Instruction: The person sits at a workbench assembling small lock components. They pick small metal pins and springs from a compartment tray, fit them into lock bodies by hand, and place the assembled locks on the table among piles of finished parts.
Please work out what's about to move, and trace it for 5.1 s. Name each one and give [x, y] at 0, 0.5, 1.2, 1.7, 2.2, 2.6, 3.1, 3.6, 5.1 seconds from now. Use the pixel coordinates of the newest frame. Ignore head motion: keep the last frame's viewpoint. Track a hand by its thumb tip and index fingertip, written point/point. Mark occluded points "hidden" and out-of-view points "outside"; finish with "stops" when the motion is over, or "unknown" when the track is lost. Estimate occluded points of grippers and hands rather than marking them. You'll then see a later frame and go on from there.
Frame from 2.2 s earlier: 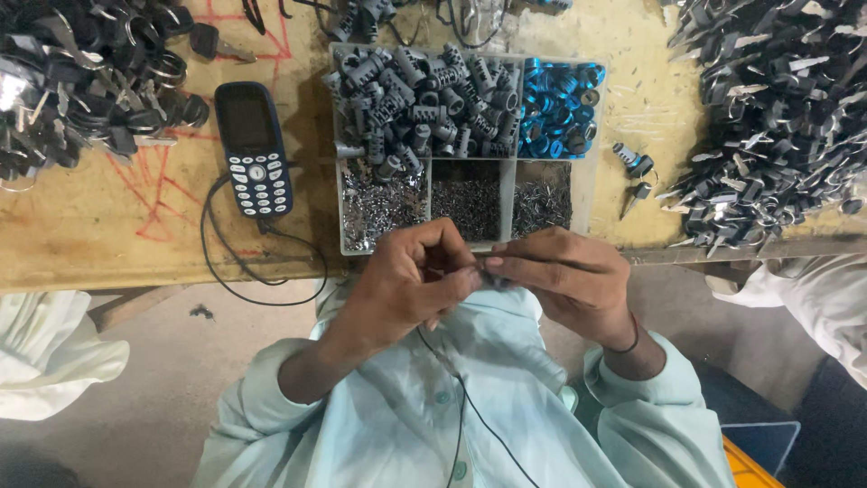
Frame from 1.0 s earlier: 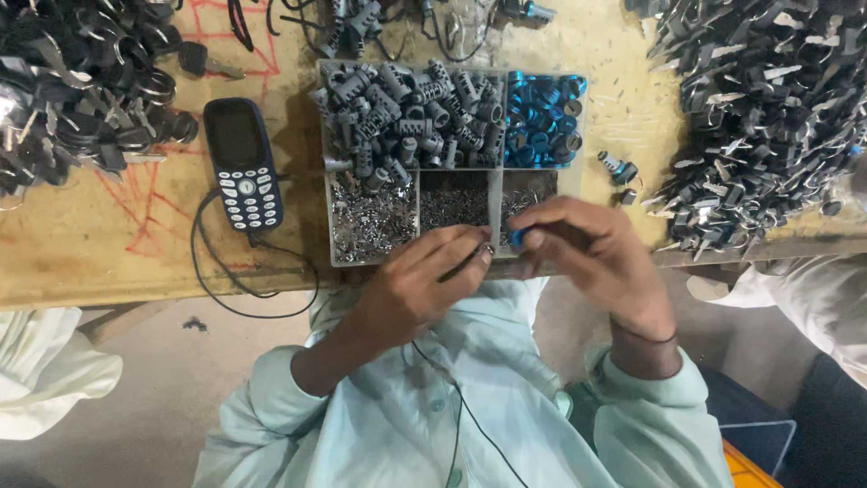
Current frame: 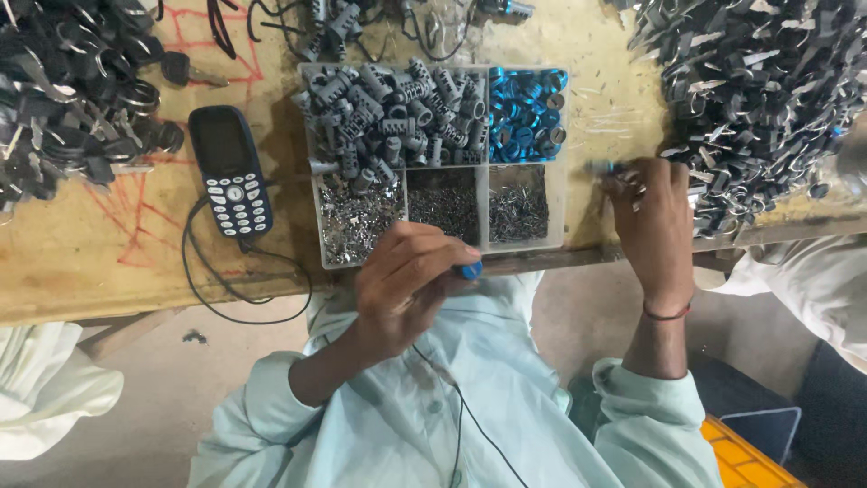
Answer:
grey lock cylinder: [454, 270] [474, 265] [452, 273] hidden hidden hidden hidden hidden hidden
blue lock cap: [469, 270] [489, 267] hidden hidden hidden hidden hidden hidden hidden
blue-capped lock with black keys: [619, 174] [547, 231] [469, 256] hidden hidden hidden hidden hidden hidden
small metal lock shutter: hidden hidden hidden [375, 238] [379, 248] [419, 251] [464, 238] [464, 238] [468, 248]
left hand: [472, 275]/[471, 251] [467, 274]/[480, 252] [471, 284]/[463, 256] [382, 242]/[368, 231] [382, 247]/[368, 245] [417, 256]/[411, 245] [458, 253]/[456, 230] [446, 254]/[453, 228] [454, 250]/[466, 245]
right hand: [617, 188]/[641, 165] [538, 263]/[566, 224] [462, 287]/[486, 235] [469, 241]/[470, 216] [459, 228]/[456, 215] [466, 229]/[454, 240] [473, 235]/[462, 237] [468, 237]/[449, 236] [480, 257]/[487, 248]

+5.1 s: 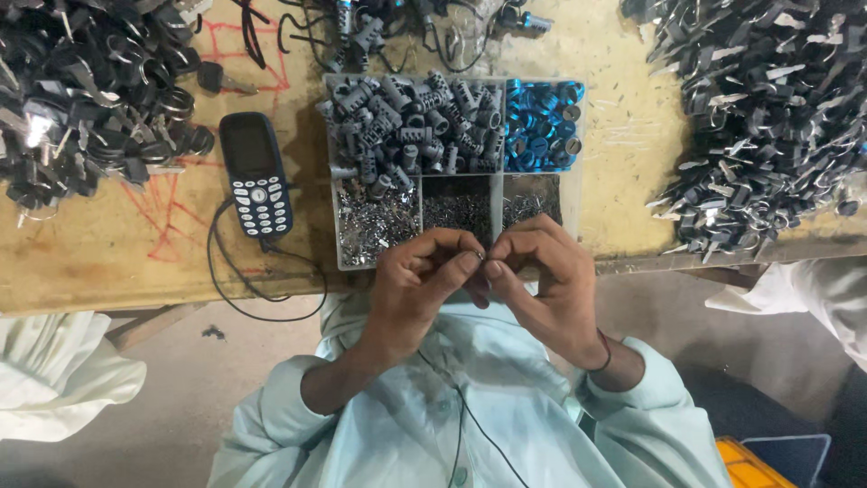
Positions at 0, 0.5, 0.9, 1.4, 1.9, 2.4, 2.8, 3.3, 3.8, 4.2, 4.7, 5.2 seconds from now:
grey lock cylinder: hidden hidden hidden hidden [486, 263] [482, 269] [476, 264] [474, 277] [485, 275] [477, 287] [452, 272] [465, 271]
blue lock cap: hidden hidden hidden hidden hidden hidden hidden hidden [500, 280] [488, 290] [466, 273] [479, 272]
small metal lock shutter: [481, 256] [479, 262] [468, 273] [456, 313] [455, 291] [463, 271] hidden hidden hidden hidden hidden hidden
left hand: [467, 257]/[478, 253] [466, 265]/[471, 257] [465, 280]/[466, 268] [448, 313]/[454, 309] [443, 292]/[449, 288] [458, 283]/[454, 282] [464, 281]/[457, 260] [479, 289]/[480, 276] [472, 299]/[479, 279] [474, 312]/[480, 299] [462, 279]/[471, 260] [476, 277]/[486, 255]
right hand: [492, 266]/[500, 257] [487, 270]/[493, 258] [478, 281]/[482, 273] [449, 235]/[456, 214] [486, 278]/[475, 249] [491, 268]/[475, 257] [485, 274]/[475, 250] [558, 156]/[559, 145] [517, 291]/[508, 269] [503, 295]/[510, 270] [681, 78]/[682, 57] [775, 98]/[775, 101]

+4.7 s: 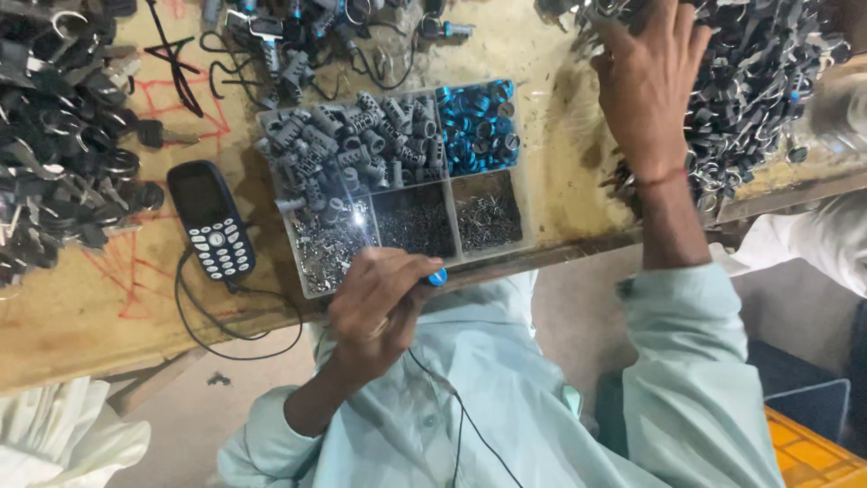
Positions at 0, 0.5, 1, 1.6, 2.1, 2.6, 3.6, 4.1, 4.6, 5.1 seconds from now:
grey lock cylinder: [423, 278] [435, 275] [478, 220] [535, 149] stops
blue lock cap: [436, 277] [449, 274] [490, 224] [544, 158] stops
black-headed keys on a ring: hidden [667, 60] [454, 263] [559, 181] [553, 178] stops
splayed pair of black-headed keys: hidden [563, 80] [559, 63] stops
small metal lock shutter: hidden hidden hidden hidden hidden [356, 255] [436, 240] [435, 238] [426, 252] [420, 263]
left hand: [428, 283]/[430, 264] [441, 279]/[444, 256] [428, 293]/[436, 264] [363, 259]/[352, 262] [362, 256]/[350, 254] [358, 257]/[347, 254] [426, 247]/[427, 230] [423, 248]/[422, 233] [416, 251]/[416, 245] [417, 266]/[415, 260]
right hand: [607, 57]/[603, 37] [691, 61]/[692, 64] [489, 271]/[453, 229] [529, 185]/[529, 165] [425, 242]/[427, 229] [445, 229]/[443, 218] [455, 239]/[452, 238] [446, 235]/[446, 224] [432, 247]/[441, 232] [498, 215]/[506, 202]

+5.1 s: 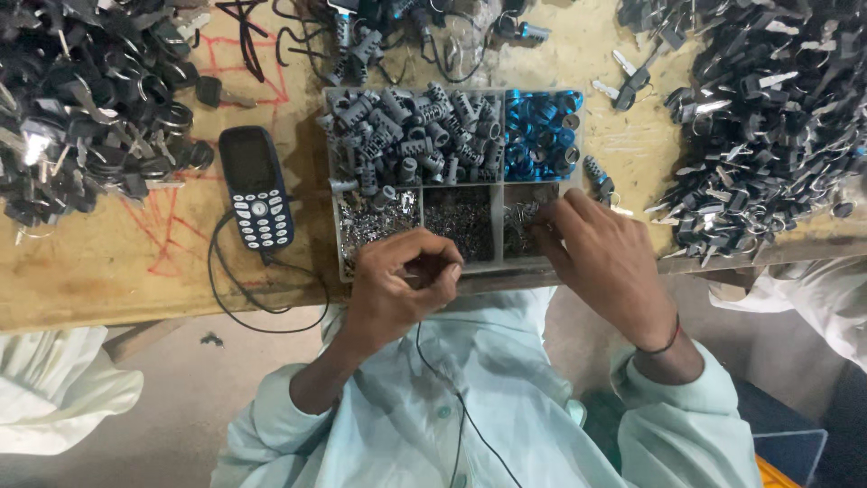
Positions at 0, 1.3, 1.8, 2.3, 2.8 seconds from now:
small metal lock shutter: [458, 266] [483, 303] [485, 294] [446, 273] [417, 267]
left hand: [454, 269]/[453, 262] [478, 315]/[477, 310] [473, 302]/[476, 294] [440, 269]/[443, 268] [412, 264]/[414, 263]
right hand: [541, 228]/[551, 216] [492, 304]/[494, 295] [490, 297]/[505, 281] [523, 255]/[532, 235] [512, 235]/[509, 223]

